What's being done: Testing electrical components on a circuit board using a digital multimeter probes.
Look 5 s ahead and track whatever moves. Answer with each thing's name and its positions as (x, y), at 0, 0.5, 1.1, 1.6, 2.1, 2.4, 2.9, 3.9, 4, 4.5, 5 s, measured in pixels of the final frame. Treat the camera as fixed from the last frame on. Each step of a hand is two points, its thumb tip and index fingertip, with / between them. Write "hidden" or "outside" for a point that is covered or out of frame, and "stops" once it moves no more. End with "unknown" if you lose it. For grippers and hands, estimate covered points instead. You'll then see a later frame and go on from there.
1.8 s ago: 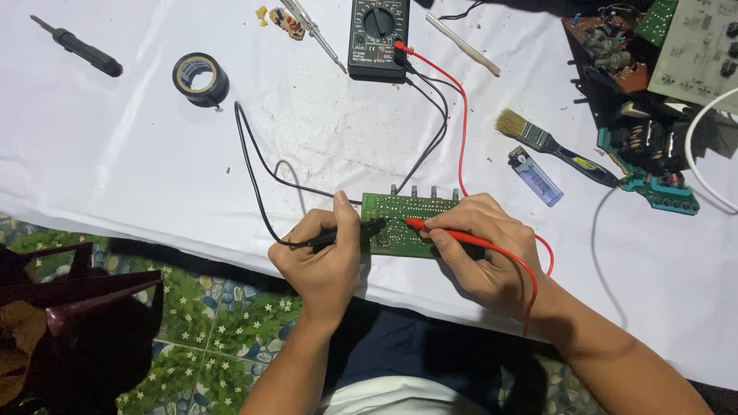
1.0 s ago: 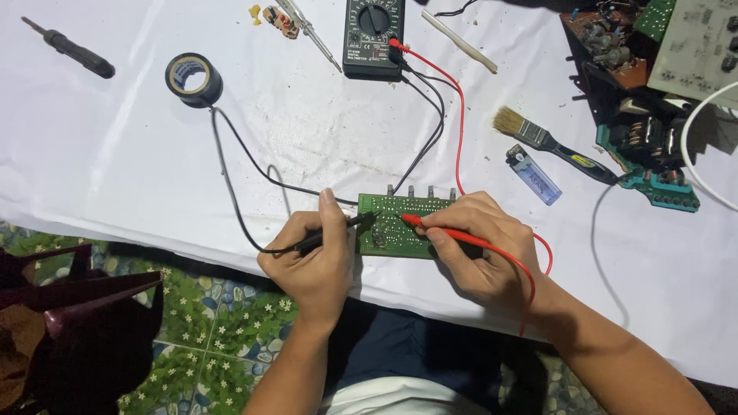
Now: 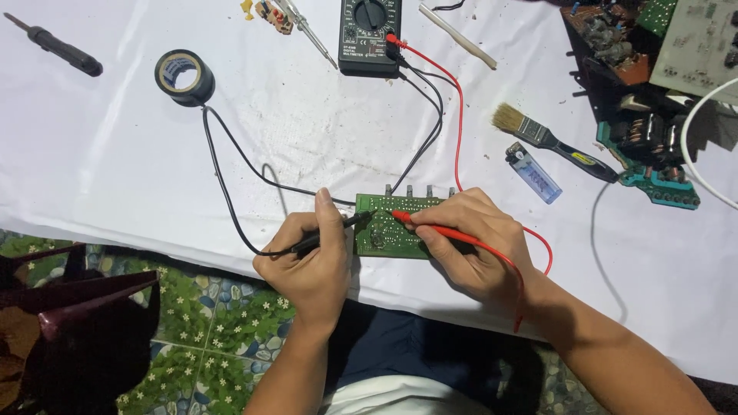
left hand: (329, 195)/(345, 228) (328, 195)/(345, 229) (332, 195)/(342, 225) (367, 194)/(348, 210) (332, 193)/(344, 227) (325, 193)/(345, 233) (328, 193)/(345, 230) (338, 191)/(350, 228) (340, 192)/(353, 228) stops

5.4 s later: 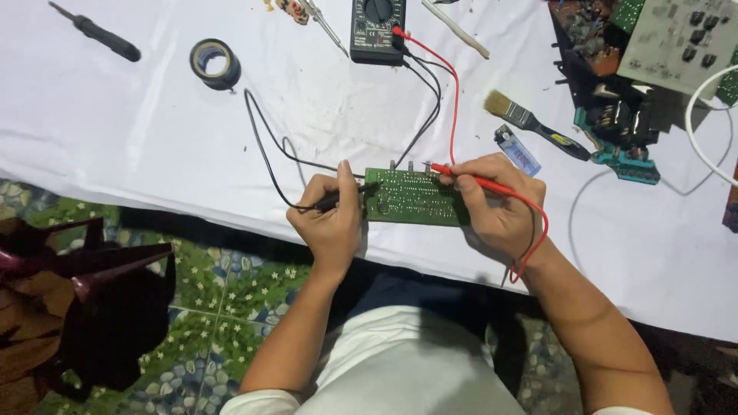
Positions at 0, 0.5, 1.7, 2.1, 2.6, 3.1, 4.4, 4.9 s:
black multimeter probe: (347, 197) (352, 213) (434, 225) (445, 223) stops
red multimeter probe: (469, 179) (493, 194) (509, 233) (507, 232) (502, 230) stops
left hand: (345, 170)/(355, 201) (346, 181)/(357, 214) (446, 202)/(441, 232) (460, 201)/(453, 229) (454, 202)/(448, 227) (454, 200)/(448, 227) (456, 198)/(451, 222) (459, 198)/(452, 221)
right hand: (458, 179)/(452, 176) (481, 188)/(474, 189) (518, 239)/(497, 236) (514, 237)/(500, 234) (510, 235)/(498, 231) (508, 233)/(499, 226) stops

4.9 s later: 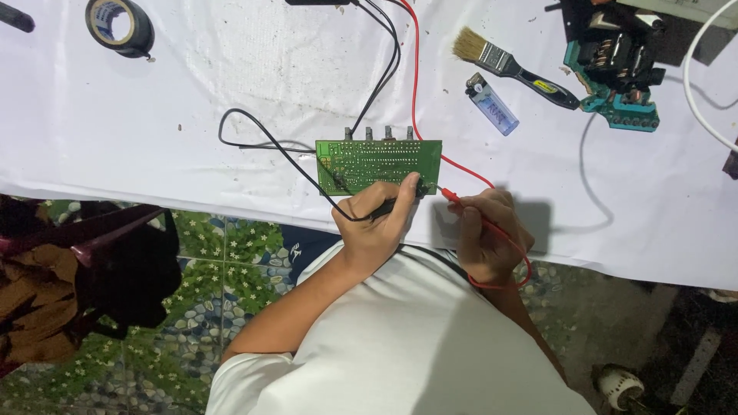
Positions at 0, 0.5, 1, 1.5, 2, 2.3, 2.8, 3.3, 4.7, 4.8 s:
left hand: (418, 178)/(411, 203) (411, 184)/(408, 210) (410, 184)/(407, 209) (409, 185)/(405, 211) (406, 183)/(403, 209) (406, 183)/(404, 209) (405, 183)/(402, 208) (409, 180)/(407, 203) (398, 178)/(398, 203) (398, 179)/(400, 202)

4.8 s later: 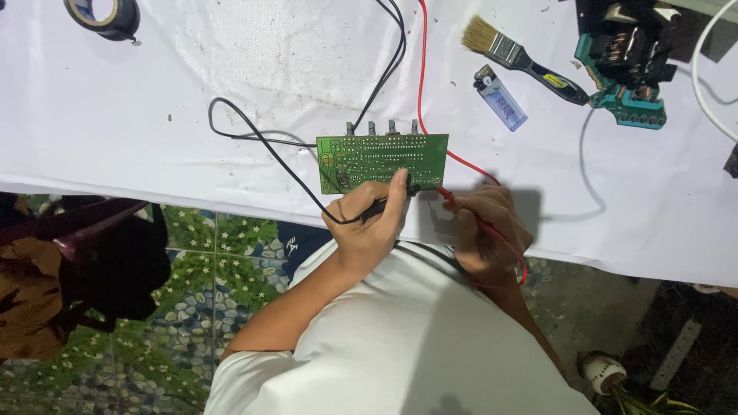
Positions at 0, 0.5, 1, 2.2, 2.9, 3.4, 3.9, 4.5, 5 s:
black multimeter probe: (390, 202) (386, 204) (379, 202) (378, 204) (376, 206) (374, 207) hidden hidden hidden
red multimeter probe: (461, 207) (457, 212) (454, 210) (448, 211) (448, 212) (445, 215) stops
left hand: (404, 175)/(405, 200) (401, 176)/(400, 204) (391, 174)/(392, 200) (383, 180)/(384, 205) (382, 185)/(383, 209) (379, 192)/(379, 213) unknown
right hand: (465, 210)/(458, 202) (455, 209)/(450, 205) (449, 209)/(444, 203) (443, 209)/(439, 199) (444, 211)/(439, 202) (439, 213)/(433, 203) (437, 217)/(433, 207) (432, 219)/(425, 208) (434, 217)/(427, 206)

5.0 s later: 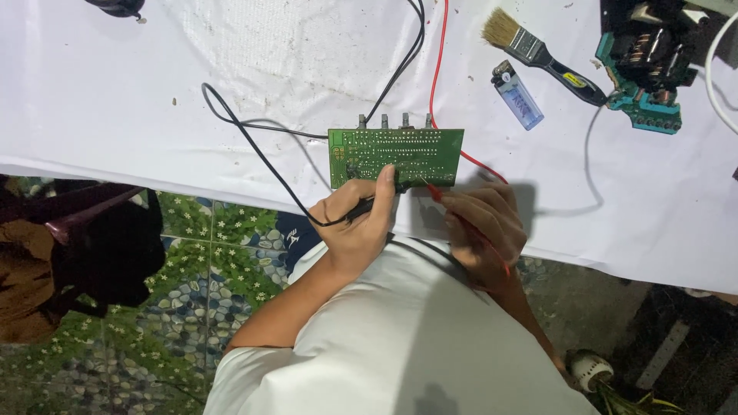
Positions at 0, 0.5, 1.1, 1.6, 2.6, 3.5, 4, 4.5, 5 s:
black multimeter probe: hidden (379, 199) (377, 198) (372, 200) (371, 199) (405, 188) (396, 184) (357, 171) (374, 171)
red multimeter probe: (454, 211) (455, 211) (455, 211) (457, 211) (451, 212) (479, 202) (476, 203) (473, 189) (471, 185)
right hand: (448, 214)/(441, 203) (450, 211)/(443, 200) (450, 213)/(445, 201) (451, 213)/(445, 199) (444, 212)/(437, 201) (484, 201)/(474, 190) (480, 201)/(472, 192) (467, 188)/(467, 177) (466, 185)/(467, 172)

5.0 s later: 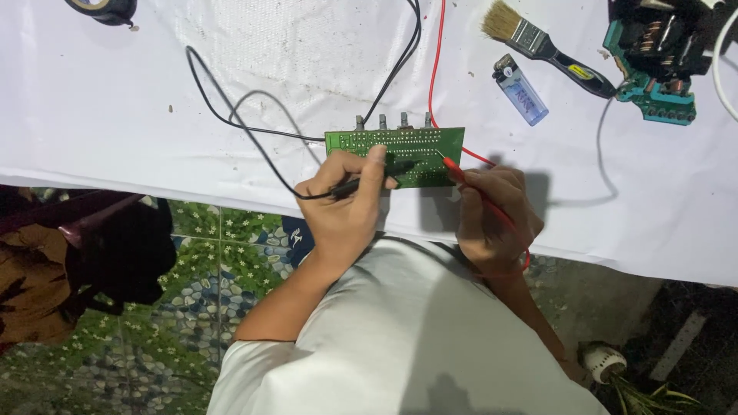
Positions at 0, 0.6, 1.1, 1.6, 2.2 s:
black multimeter probe: (371, 178) (385, 177) (374, 194) stops
red multimeter probe: (472, 189) (475, 195) (465, 206) (464, 208) (456, 202)
left hand: (387, 148)/(387, 176) (404, 148)/(397, 171) (385, 165)/(385, 194) (374, 167)/(376, 197) (375, 161)/(378, 190)
right hand: (467, 190)/(467, 176) (473, 189)/(472, 177) (464, 201)/(462, 197) (456, 200)/(453, 198) (450, 201)/(448, 195)

